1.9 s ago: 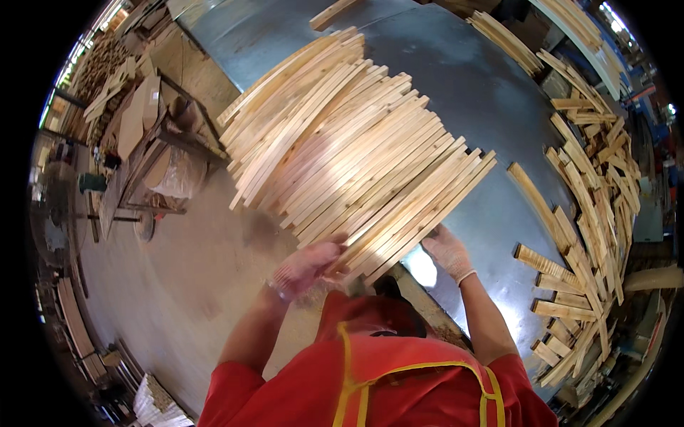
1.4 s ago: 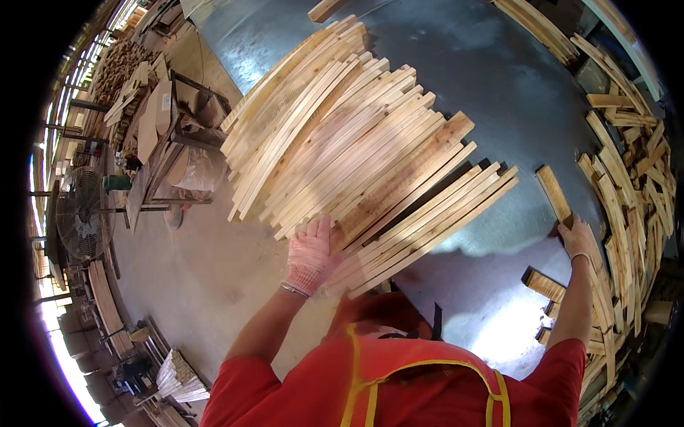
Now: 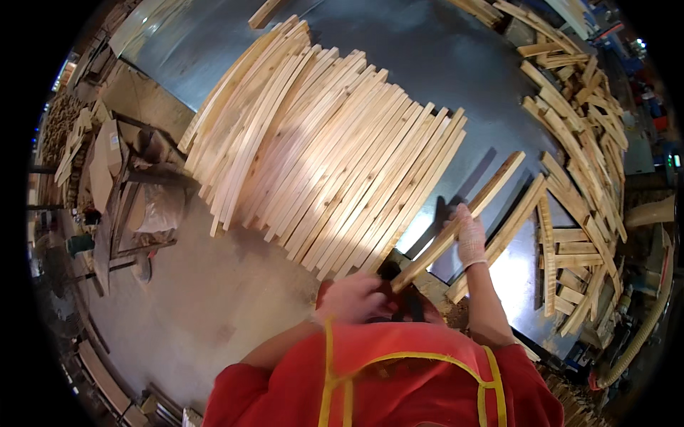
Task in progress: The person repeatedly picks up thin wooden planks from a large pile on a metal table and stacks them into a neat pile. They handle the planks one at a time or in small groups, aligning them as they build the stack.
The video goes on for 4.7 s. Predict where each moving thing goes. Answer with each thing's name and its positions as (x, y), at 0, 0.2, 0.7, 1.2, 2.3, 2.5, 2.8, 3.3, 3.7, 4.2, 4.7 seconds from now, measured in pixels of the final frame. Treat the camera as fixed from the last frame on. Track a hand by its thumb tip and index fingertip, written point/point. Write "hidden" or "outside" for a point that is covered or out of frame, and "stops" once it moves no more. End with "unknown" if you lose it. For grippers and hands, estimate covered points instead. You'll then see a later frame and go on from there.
bundle of pale wooden planks: (374, 192) (374, 192) (374, 192) (374, 192) (407, 188) (423, 185) (447, 113) (416, 188) (376, 171) (370, 169) (304, 116)
stack of thin wooden planks: (267, 128) (267, 128) (267, 128) (267, 128) (267, 128) (267, 128) (267, 128) (267, 128) (267, 128) (265, 104) (219, 86)
thin wooden plank: (460, 222) (418, 206) (406, 202) (410, 206) hidden hidden hidden hidden hidden hidden hidden
thin wooden plank: (504, 235) (504, 235) (504, 235) (466, 251) (456, 187) (471, 185) (529, 125) (494, 215) (424, 205) (419, 191) (346, 133)
left hand: (382, 302)/(378, 282) (340, 290)/(344, 292) (339, 292)/(339, 270) (312, 295)/(312, 281) (367, 176)/(343, 165) (392, 170)/(365, 152) (409, 124)/(364, 77) (360, 168)/(365, 137) (311, 167)/(320, 150) (241, 207)/(225, 179) (213, 152)/(200, 129)
right hand: (456, 205)/(455, 210) (423, 194)/(430, 194) (391, 219)/(390, 209) (501, 197)/(505, 189) (450, 178)/(460, 173) (454, 177)/(462, 171) (505, 131)/(519, 114) (463, 208)/(483, 184) (418, 230)/(428, 209) (381, 218)/(410, 213) (307, 178)/(306, 165)

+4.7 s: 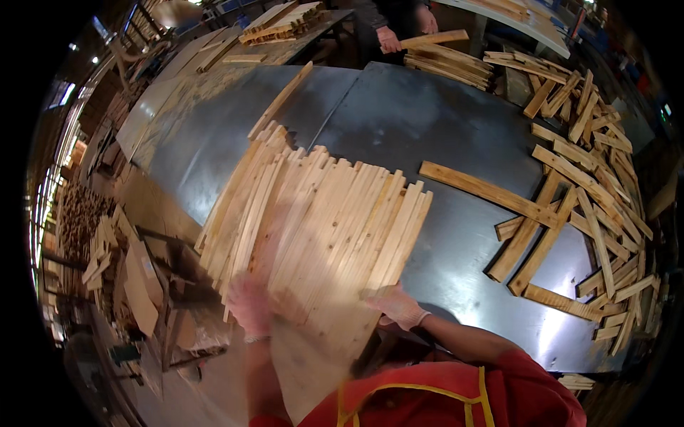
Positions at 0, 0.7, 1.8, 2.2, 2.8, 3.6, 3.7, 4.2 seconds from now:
bundle of pale wooden planks: (358, 251) (280, 189) stops
stack of thin wooden planks: (260, 219) (227, 167) stops
long flat wooden plank: (488, 193) (496, 200) (468, 259) (313, 220) (313, 220) hidden hidden hidden
flat tan wooden plank: (545, 241) (545, 241) (545, 241) (545, 241) (476, 207) (326, 223) (324, 225) (317, 225)
flat tan wooden plank: (526, 226) (526, 226) (526, 226) (526, 226) (526, 226) (311, 213) (309, 215) (303, 217)
smooth wooden plank: hidden (599, 247) (599, 247) (568, 246) (520, 221) (463, 189) (453, 207) (574, 118)
left hand: (271, 291)/(253, 271) (294, 262)/(291, 240) (295, 257)/(288, 228) (387, 299)/(398, 268) (453, 258)/(449, 225) (311, 259)/(297, 232) (314, 263)/(301, 228) (303, 265)/(299, 233)
right hand: (374, 312)/(369, 297) (480, 190)/(482, 178) (443, 280)/(441, 276) (559, 205)/(573, 207) (524, 247)/(538, 230) (490, 246)/(499, 233) (468, 261)/(455, 255) (588, 157)/(573, 143)

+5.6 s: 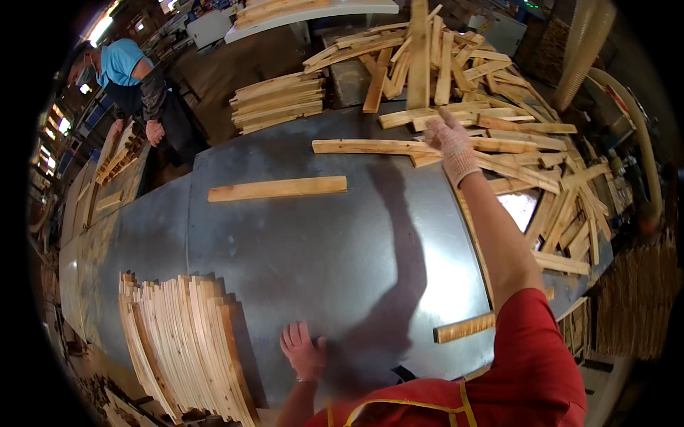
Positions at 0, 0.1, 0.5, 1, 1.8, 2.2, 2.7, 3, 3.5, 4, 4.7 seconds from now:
broad golden wooden plank: (278, 189) (278, 189) (278, 189) (278, 189) (294, 278) (242, 327) (239, 355) stops
thin wooden plank: (419, 56) (418, 40) hidden hidden hidden hidden hidden hidden hidden hidden hidden
knotty wooden plank: (379, 147) (379, 147) (362, 150) (359, 112) hidden hidden hidden hidden hidden hidden hidden
wooden plank with ribbed saw marks: (492, 321) (492, 321) (492, 321) (492, 321) (492, 321) (499, 324) (430, 301) (394, 266) (326, 319) (201, 356) (192, 369)
rough yellowish wooden plank: hidden hidden hidden hidden hidden (513, 229) (513, 229) (500, 208) (395, 298) (337, 325) (292, 318)
rough tan wooden plank: (473, 235) (473, 235) (473, 235) (473, 235) (473, 235) (473, 235) (473, 235) (473, 235) (473, 235) (473, 235) (440, 246)
left hand: (321, 340)/(302, 324) (319, 342)/(303, 326) (319, 345)/(300, 330) (321, 344)/(304, 326) (314, 328)/(302, 318) (256, 375)/(246, 366) (363, 341)/(349, 321) (385, 334)/(372, 305) (344, 363)/(325, 330) (240, 387)/(212, 375) (311, 376)/(287, 365)
right hand: (429, 122)/(431, 111) (420, 142)/(430, 119) (407, 170)/(402, 157) (397, 166)/(397, 159) (350, 311)/(336, 323) (447, 340)/(447, 322) (434, 273)/(438, 254) (494, 240)/(512, 226) (392, 316)/(407, 287) (339, 332)/(337, 312) (428, 276)/(442, 249)

